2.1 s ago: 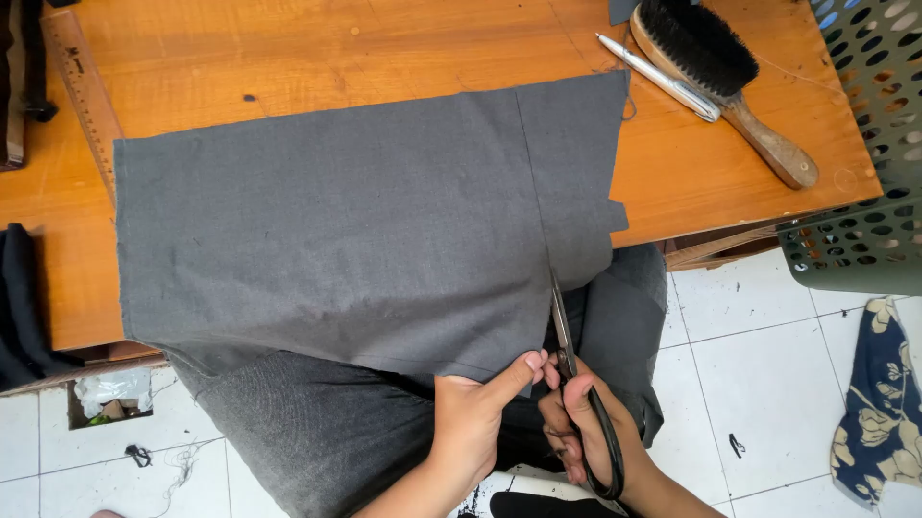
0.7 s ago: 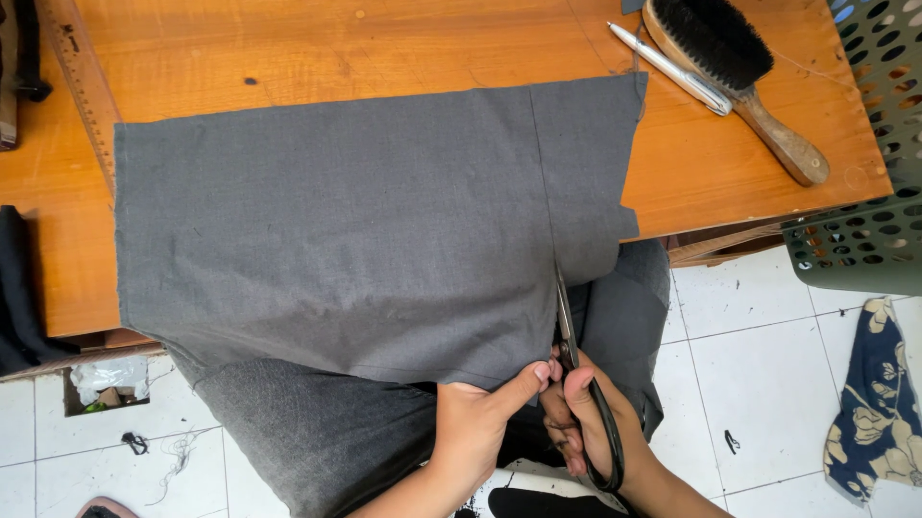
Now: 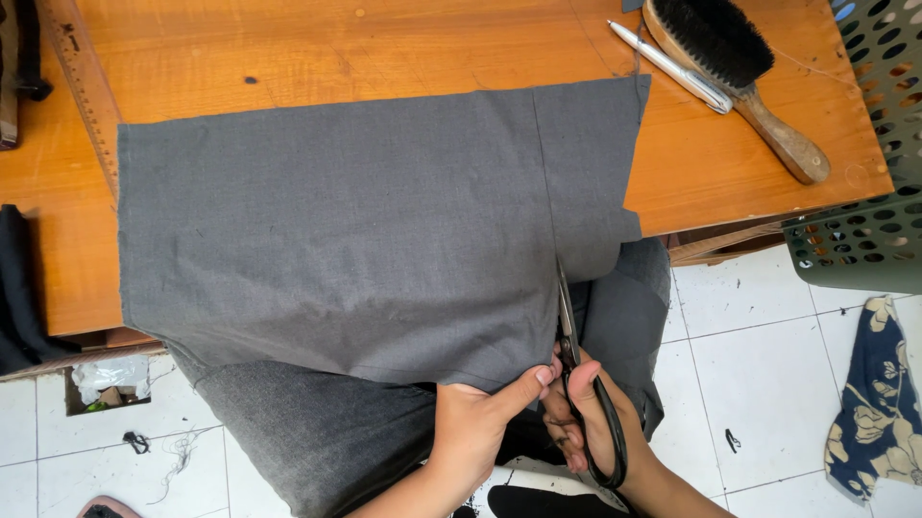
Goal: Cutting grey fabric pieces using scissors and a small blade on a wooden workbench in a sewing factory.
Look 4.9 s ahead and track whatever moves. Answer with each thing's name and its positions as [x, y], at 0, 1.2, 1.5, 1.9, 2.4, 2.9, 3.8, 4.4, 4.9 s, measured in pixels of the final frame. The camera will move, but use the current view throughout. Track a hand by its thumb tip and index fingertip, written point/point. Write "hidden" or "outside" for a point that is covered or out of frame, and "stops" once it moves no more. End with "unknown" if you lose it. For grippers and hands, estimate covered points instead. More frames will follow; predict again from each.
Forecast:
large grey fabric piece: [370, 237] [371, 241] [373, 242] [374, 243] [376, 247] [373, 251] [376, 257] [377, 260] [377, 264]
left hand: [546, 368]/[544, 365] [546, 376]/[544, 366] [549, 379]/[549, 367] [548, 382]/[547, 369] [551, 386]/[553, 366] [551, 390]/[550, 364] [548, 399]/[551, 367] [547, 403]/[552, 386] [548, 410]/[552, 370]
right hand: [589, 362]/[536, 367] [580, 365]/[534, 351] [587, 362]/[538, 367] [587, 362]/[537, 350] [586, 360]/[537, 347] [586, 360]/[537, 347] [583, 357]/[542, 375] [578, 360]/[547, 380] [578, 363]/[541, 369]

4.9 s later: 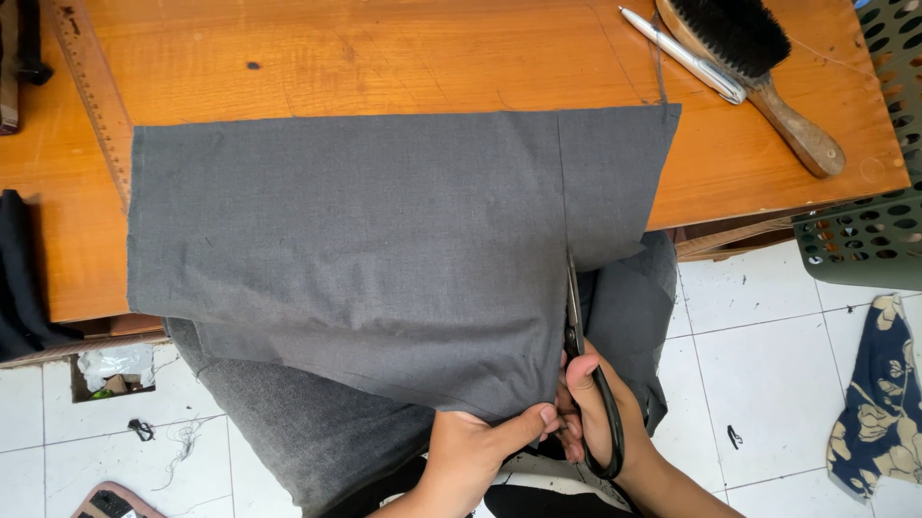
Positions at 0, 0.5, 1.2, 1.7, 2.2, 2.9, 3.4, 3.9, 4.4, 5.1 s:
large grey fabric piece: [380, 256] [381, 260] [385, 268] [384, 270] [386, 274] [386, 279] [385, 285] [386, 293] [385, 296] [385, 303]
left hand: [552, 405]/[557, 365] [555, 410]/[559, 383] [560, 416]/[568, 372] [558, 420]/[567, 373] [559, 423]/[568, 413] [557, 434]/[562, 393] [556, 442]/[556, 388] [551, 447]/[552, 439] [550, 451]/[545, 445] [546, 458]/[542, 456]
right hand: [583, 358]/[544, 364] [584, 359]/[548, 352] [596, 354]/[551, 381] [594, 352]/[551, 377] [595, 352]/[545, 355] [589, 349]/[550, 367] [591, 347]/[546, 352] [586, 349]/[543, 353] [590, 342]/[547, 352] [595, 340]/[546, 359]

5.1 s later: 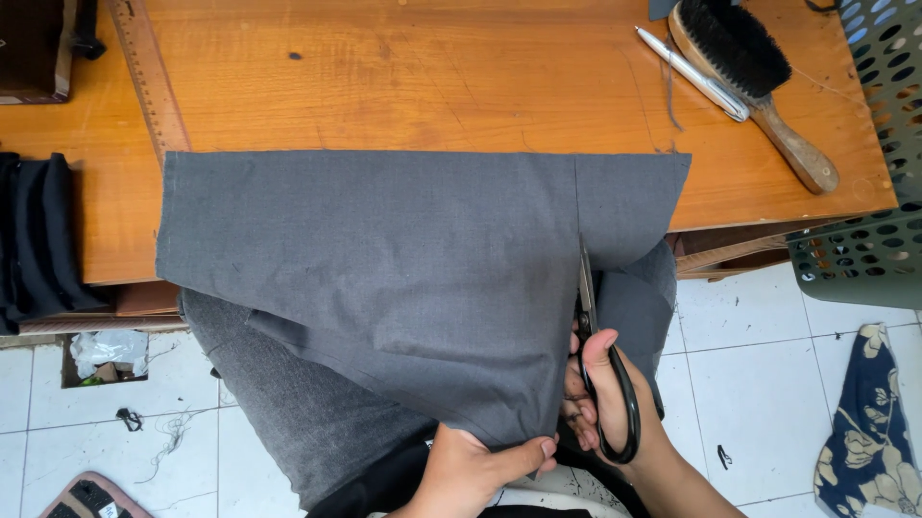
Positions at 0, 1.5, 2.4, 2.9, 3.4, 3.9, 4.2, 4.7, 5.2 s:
black-handled scissors: [591, 331] [589, 326] [590, 317] [591, 312] [592, 307] [594, 302] [596, 301] [599, 303] [602, 310]
large grey fabric piece: [406, 285] [409, 298] [411, 302] [415, 306] [417, 310] [435, 318] [465, 329] [487, 343] [490, 310]
left hand: [556, 440]/[553, 438] [562, 463]/[549, 459] [558, 464]/[545, 467] [557, 466]/[550, 465] [559, 470]/[546, 474] [563, 475]/[550, 475] [561, 477]/[546, 476] [551, 478]/[518, 477] [440, 295]/[418, 260]
right hand: [607, 330]/[556, 351] [607, 326]/[556, 371] [603, 315]/[560, 344] [604, 312]/[568, 346] [605, 305]/[569, 344] [607, 299]/[573, 344] [618, 299]/[576, 339] [618, 298]/[584, 342] [616, 304]/[588, 349]

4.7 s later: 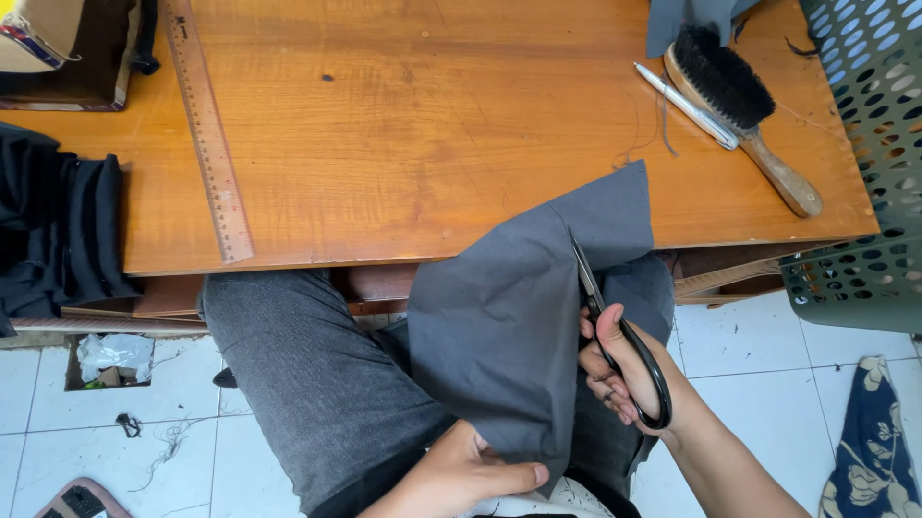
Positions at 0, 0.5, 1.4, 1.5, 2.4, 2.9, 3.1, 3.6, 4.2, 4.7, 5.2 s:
black-handled scissors: [598, 308] [601, 315] [595, 311] [597, 309] [586, 299] [584, 297] [581, 298] [582, 302] [576, 298] stops
large grey fabric piece: [493, 342] [494, 318] [382, 212] [373, 198] [381, 190] [371, 191] [367, 189] [364, 189] [364, 185] stops
left hand: [550, 472]/[519, 470] [448, 302]/[428, 268] [406, 151]/[434, 85] [487, 192]/[509, 141] [558, 218]/[562, 159] [557, 212]/[539, 153] [553, 206]/[535, 149] stops
right hand: [615, 303]/[583, 347] [613, 308]/[587, 353] [607, 305]/[572, 345] [606, 302]/[571, 342] [601, 287]/[557, 333] [604, 285]/[558, 329] [600, 289]/[554, 328] [603, 296]/[554, 339] [586, 290]/[552, 336] [588, 289]/[550, 335] [589, 283]/[547, 326]

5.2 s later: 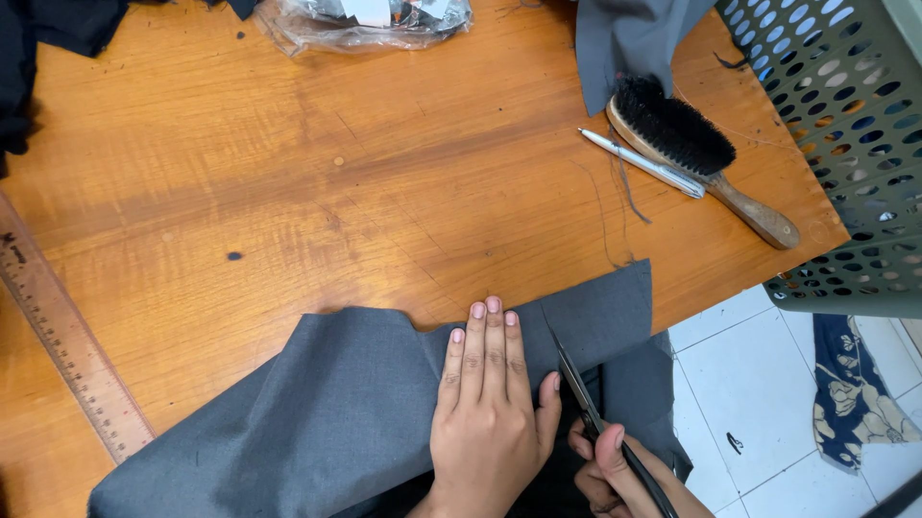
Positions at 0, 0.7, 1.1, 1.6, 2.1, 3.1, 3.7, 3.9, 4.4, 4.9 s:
black-handled scissors: [595, 423] [588, 418] [586, 412] [584, 408] [581, 401] [580, 395] [578, 391] [578, 390] [575, 384] [574, 380]
right hand: [608, 414]/[573, 465] [605, 409]/[566, 459] [608, 407]/[569, 455] [600, 405]/[519, 414] [596, 400]/[514, 408] [598, 394]/[529, 414] [585, 385]/[579, 452] [584, 386]/[561, 447] [589, 377]/[547, 438] [577, 371]/[567, 431]

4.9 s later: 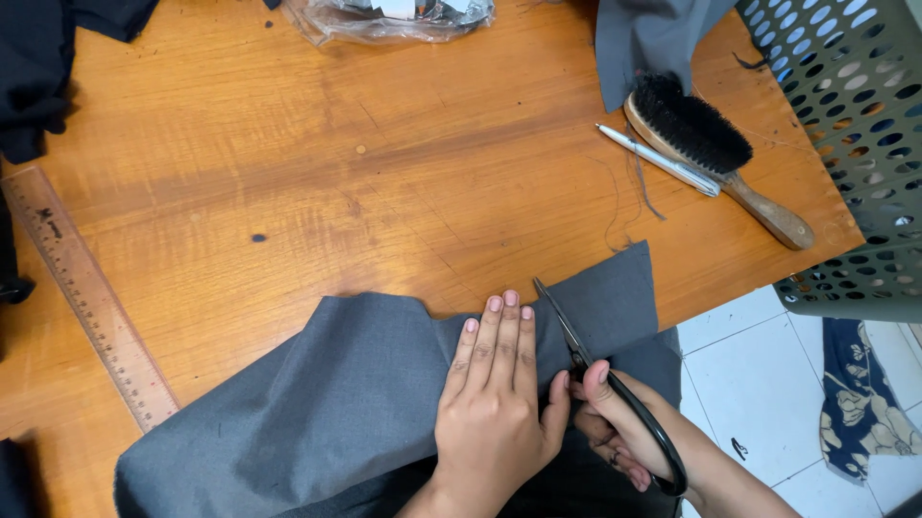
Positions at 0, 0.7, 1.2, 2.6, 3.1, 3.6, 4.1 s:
black-handled scissors: [588, 368] [642, 355] [593, 182] [606, 177] stops
large grey fabric piece: [350, 404] [288, 363] [296, 378] [261, 380] [256, 389] [258, 399] [249, 412]
left hand: [566, 371]/[527, 307] [427, 240]/[395, 173] [394, 219]/[375, 204] [500, 372]/[436, 268] [494, 396]/[429, 285] [495, 416]/[431, 301] [493, 431]/[429, 315]
right hand: [590, 361]/[578, 420] [635, 326]/[641, 396] [578, 230]/[610, 160] [573, 412]/[518, 343] [547, 427]/[494, 340] [549, 405]/[498, 332] [537, 415]/[500, 324]

